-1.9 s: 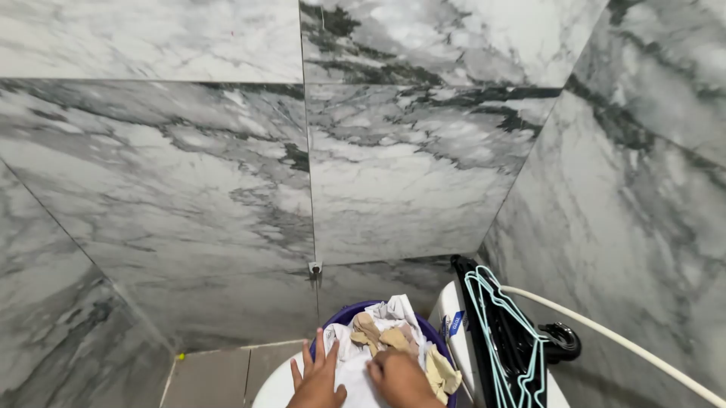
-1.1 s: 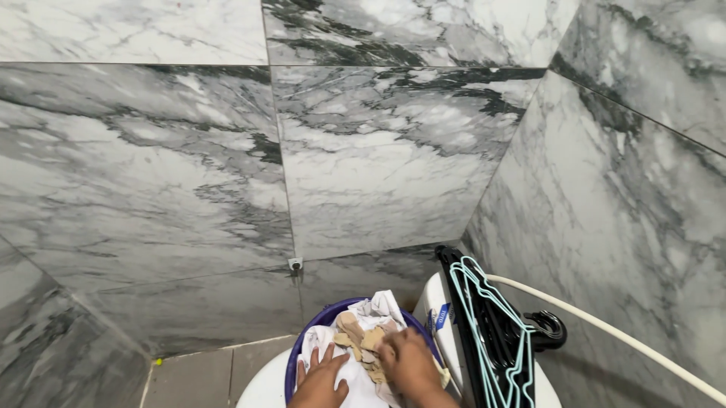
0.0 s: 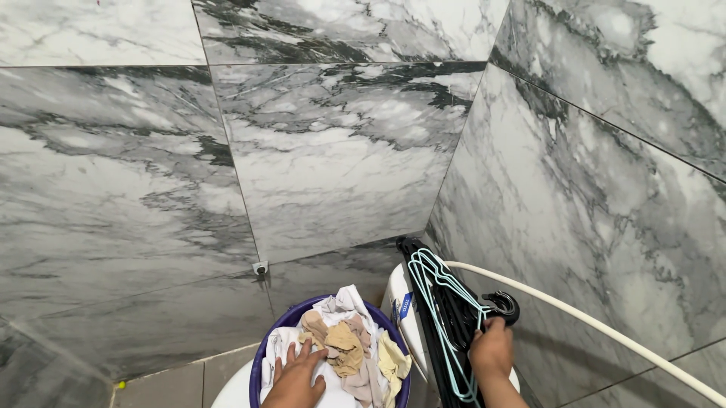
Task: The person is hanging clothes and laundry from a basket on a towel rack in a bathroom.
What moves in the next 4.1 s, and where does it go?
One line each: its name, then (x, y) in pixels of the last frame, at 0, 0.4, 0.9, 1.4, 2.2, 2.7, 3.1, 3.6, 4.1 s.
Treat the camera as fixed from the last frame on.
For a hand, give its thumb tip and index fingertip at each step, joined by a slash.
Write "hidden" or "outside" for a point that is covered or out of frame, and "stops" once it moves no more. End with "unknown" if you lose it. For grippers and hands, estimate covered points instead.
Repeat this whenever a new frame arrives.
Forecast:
light blue wire hanger: (447, 320) (449, 326) (452, 327) (454, 326) (331, 336) (254, 316) (258, 299) (287, 287) (299, 278)
tan sock: (344, 347) (344, 347) (344, 347) (344, 347) (344, 347) (344, 347) (345, 343) (328, 330) (348, 327)
left hand: (321, 383)/(325, 352) (324, 374)/(328, 343) (329, 373)/(333, 340) (331, 375)/(333, 340) (321, 315)/(318, 298) (259, 305)/(261, 297) (252, 301)/(262, 266) (316, 308)/(308, 271) (311, 281)/(305, 278)
right hand: (479, 334)/(487, 328) (485, 328)/(489, 323) (473, 306)/(470, 293) (475, 300)/(471, 285) (345, 301)/(332, 291) (367, 345)/(372, 344) (358, 334)/(361, 329) (355, 296)/(339, 287) (343, 301)/(339, 293)

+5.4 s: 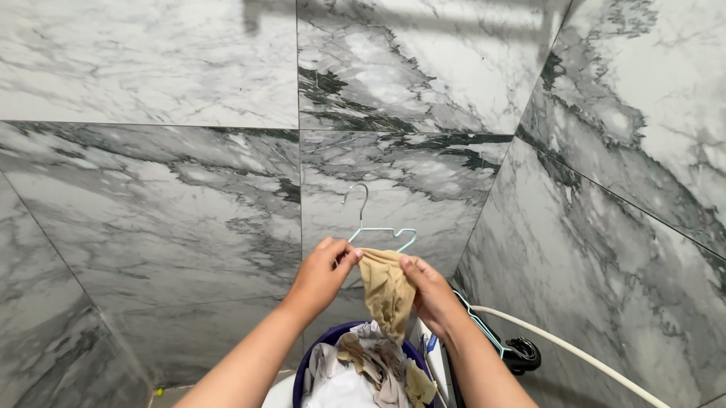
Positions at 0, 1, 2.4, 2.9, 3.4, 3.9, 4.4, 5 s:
light blue wire hanger: (356, 256) (380, 262) (349, 259) (346, 261) (354, 263) (352, 263) (357, 270) (339, 241)
tan sock: (387, 292) (327, 340) (305, 327) (300, 329) (300, 348) (291, 362) (293, 376) (284, 352)
tan sock: (353, 350) (353, 350) (353, 350) (362, 337) (384, 351) (377, 318) (368, 356) (375, 308)
left hand: (359, 254)/(353, 258) (364, 245)/(370, 230) (343, 250)/(345, 240) (341, 255)/(344, 244) (348, 255)/(358, 219) (337, 258)/(360, 250) (374, 277)/(363, 263) (346, 234)/(337, 243)
right hand: (403, 260)/(391, 266) (337, 298)/(326, 284) (360, 380)/(354, 363) (376, 346)/(377, 345) (380, 316)/(381, 317) (401, 284)/(393, 284) (389, 260)/(371, 258) (388, 321)/(379, 314)

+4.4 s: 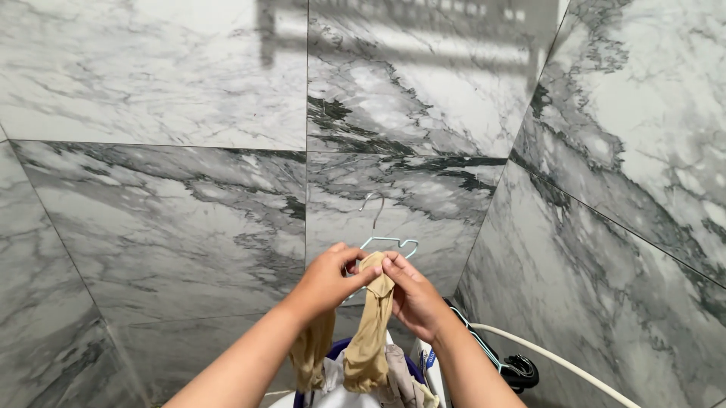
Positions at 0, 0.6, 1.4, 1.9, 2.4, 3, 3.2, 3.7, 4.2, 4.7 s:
light blue wire hanger: (363, 267) (349, 244) (363, 256) (365, 262) (369, 266) (370, 262) (360, 268) (359, 282) (354, 273) (360, 274)
tan sock: (311, 349) (304, 330) (314, 336) (309, 334) (313, 336) (317, 333) (308, 335) (307, 352) (305, 343) (313, 344)
tan sock: (371, 323) (378, 294) (387, 336) (348, 322) (346, 341) (364, 331) (341, 323) (343, 341) (336, 326) (347, 330)
beige sock with pale cuff: (368, 362) (368, 362) (368, 362) (368, 362) (368, 362) (368, 362) (368, 362) (381, 365) (379, 318) (389, 263)
left hand: (377, 273)/(368, 263) (354, 237)/(347, 245) (367, 243)/(366, 249) (368, 248)/(372, 258) (368, 247)/(373, 258) (367, 243)/(373, 253) (357, 255)/(363, 262) (353, 274)/(357, 281) (352, 263)/(358, 268) (359, 258)/(368, 266)
right hand: (389, 259)/(375, 258) (389, 316)/(382, 310) (382, 288)/(375, 302) (372, 279)/(358, 282) (354, 281)/(343, 286) (365, 278)/(360, 283) (408, 305)/(403, 316) (396, 373)/(402, 367) (406, 309)/(398, 305) (419, 261)/(395, 253)

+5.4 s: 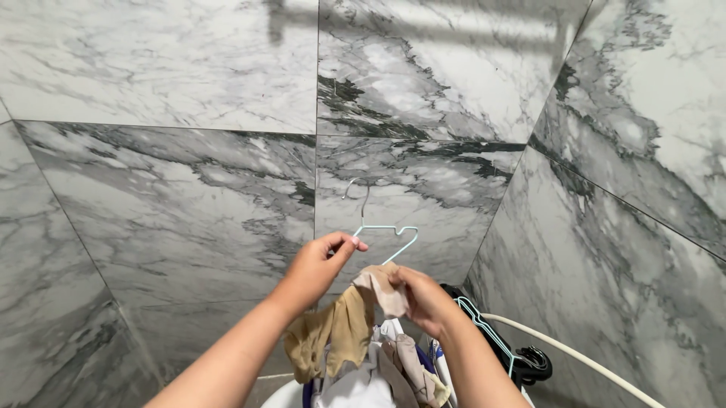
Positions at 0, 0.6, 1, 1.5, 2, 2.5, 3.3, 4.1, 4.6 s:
tan sock: (306, 343) (309, 327) (309, 325) (306, 317) (310, 320) (296, 338) (291, 330) (302, 336) (305, 337)
tan sock: (348, 329) (350, 316) (343, 314) (338, 305) (341, 307) (332, 321) (326, 316) (337, 323) (341, 326)
beige sock with pale cuff: (381, 290) (376, 287) (368, 288) (362, 281) (365, 283) (355, 296) (351, 290) (364, 299) (370, 301)
dusty pink sock: hidden hidden (405, 331) (405, 331) (405, 331) (395, 339) (395, 320) (401, 279) (399, 264)
pale pinkish-grey sock: hidden (410, 362) (400, 365) (374, 345) (376, 377) stops
left hand: (354, 243)/(363, 249) (356, 231)/(363, 238) (350, 247)/(358, 255) (347, 245)/(354, 252) (349, 245)/(356, 253) (336, 257)/(343, 266) (334, 250)/(342, 259) (354, 250)/(363, 258) (364, 253)/(372, 261)
right hand: (396, 273)/(385, 277) (396, 327)/(392, 320) (410, 389)/(430, 357) (375, 368)/(380, 348) (391, 371)/(389, 376) (393, 375)/(405, 363) (409, 343)/(406, 329) (430, 273)/(409, 263) (409, 262)/(407, 253)

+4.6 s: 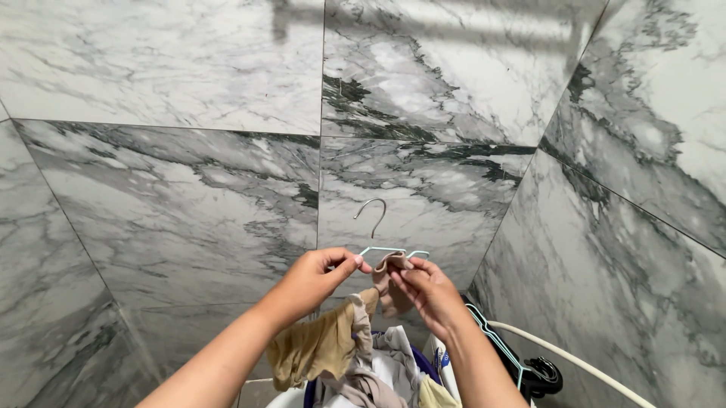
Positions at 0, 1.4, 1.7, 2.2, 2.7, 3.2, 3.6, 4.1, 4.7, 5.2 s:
tan sock: (293, 355) (282, 351) (277, 340) (282, 349) (281, 348) (279, 345) (283, 349) (284, 354) (286, 346) (284, 342)
tan sock: (332, 342) (330, 344) (320, 331) (327, 341) (325, 339) (324, 337) (329, 340) (330, 344) (330, 338) (327, 329)
dusty pink sock: (392, 281) (400, 295) (395, 289) (398, 294) (393, 290) (389, 290) (392, 288) (387, 300) (385, 298) (382, 287)
pale pinkish-grey sock: (374, 391) (382, 368) (397, 357) (403, 360) (406, 365) (419, 335) (428, 317) (430, 277) (408, 265) (398, 264)
left hand: (358, 262)/(367, 270) (346, 258)/(354, 246) (342, 257)/(350, 245) (343, 262)/(351, 252) (343, 263)/(350, 253) (343, 262)/(350, 252) (346, 260)/(353, 249) (352, 263)/(360, 255) (359, 266)/(371, 259) (345, 250)/(356, 240)
right hand: (407, 270)/(406, 260) (380, 382)/(390, 372) (402, 351)/(392, 351) (408, 366)/(406, 358) (409, 386)/(403, 370) (423, 319)/(414, 325) (439, 286)/(427, 294) (439, 269)/(438, 274) (406, 283)/(410, 263) (402, 282)/(405, 251)

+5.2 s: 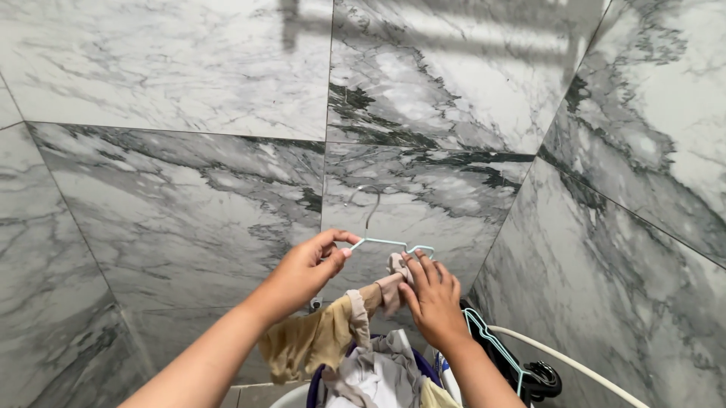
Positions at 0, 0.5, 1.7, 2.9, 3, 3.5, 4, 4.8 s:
light blue wire hanger: (361, 269) (347, 270) (343, 267) (358, 270) (359, 269) (361, 275) (358, 275) (358, 249)
tan sock: (286, 348) (278, 349) (279, 343) (290, 352) (290, 352) (289, 360) (287, 362) (282, 332)
tan sock: (329, 334) (324, 341) (319, 326) (331, 342) (331, 342) (334, 351) (332, 352) (336, 337)
beige sock with pale cuff: (362, 311) (352, 314) (346, 304) (363, 314) (362, 316) (362, 337) (360, 338) (367, 322)
dusty pink sock: (389, 292) (377, 298) (372, 285) (385, 292) hidden hidden hidden hidden
pale pinkish-grey sock: (400, 270) (389, 276) (393, 273) (413, 277) (417, 276) (423, 289) (423, 283) (442, 275)
pale pinkish-grey sock: (346, 392) (346, 392) (402, 351) (409, 309) (401, 303) (374, 315) (371, 308) (369, 293)
left hand: (348, 256)/(359, 245) (336, 258)/(345, 250) (333, 259)/(341, 249) (349, 258)/(357, 246) (351, 258)/(360, 246) (350, 261)/(360, 250) (348, 261)/(356, 249) (348, 225)/(357, 216)
right hand: (403, 288)/(406, 258) (392, 281)/(390, 266) (416, 345)/(405, 352) (422, 310)/(416, 297) (410, 302)/(415, 278) (369, 299)/(366, 286) (379, 279)/(378, 274) (359, 288)/(372, 276)

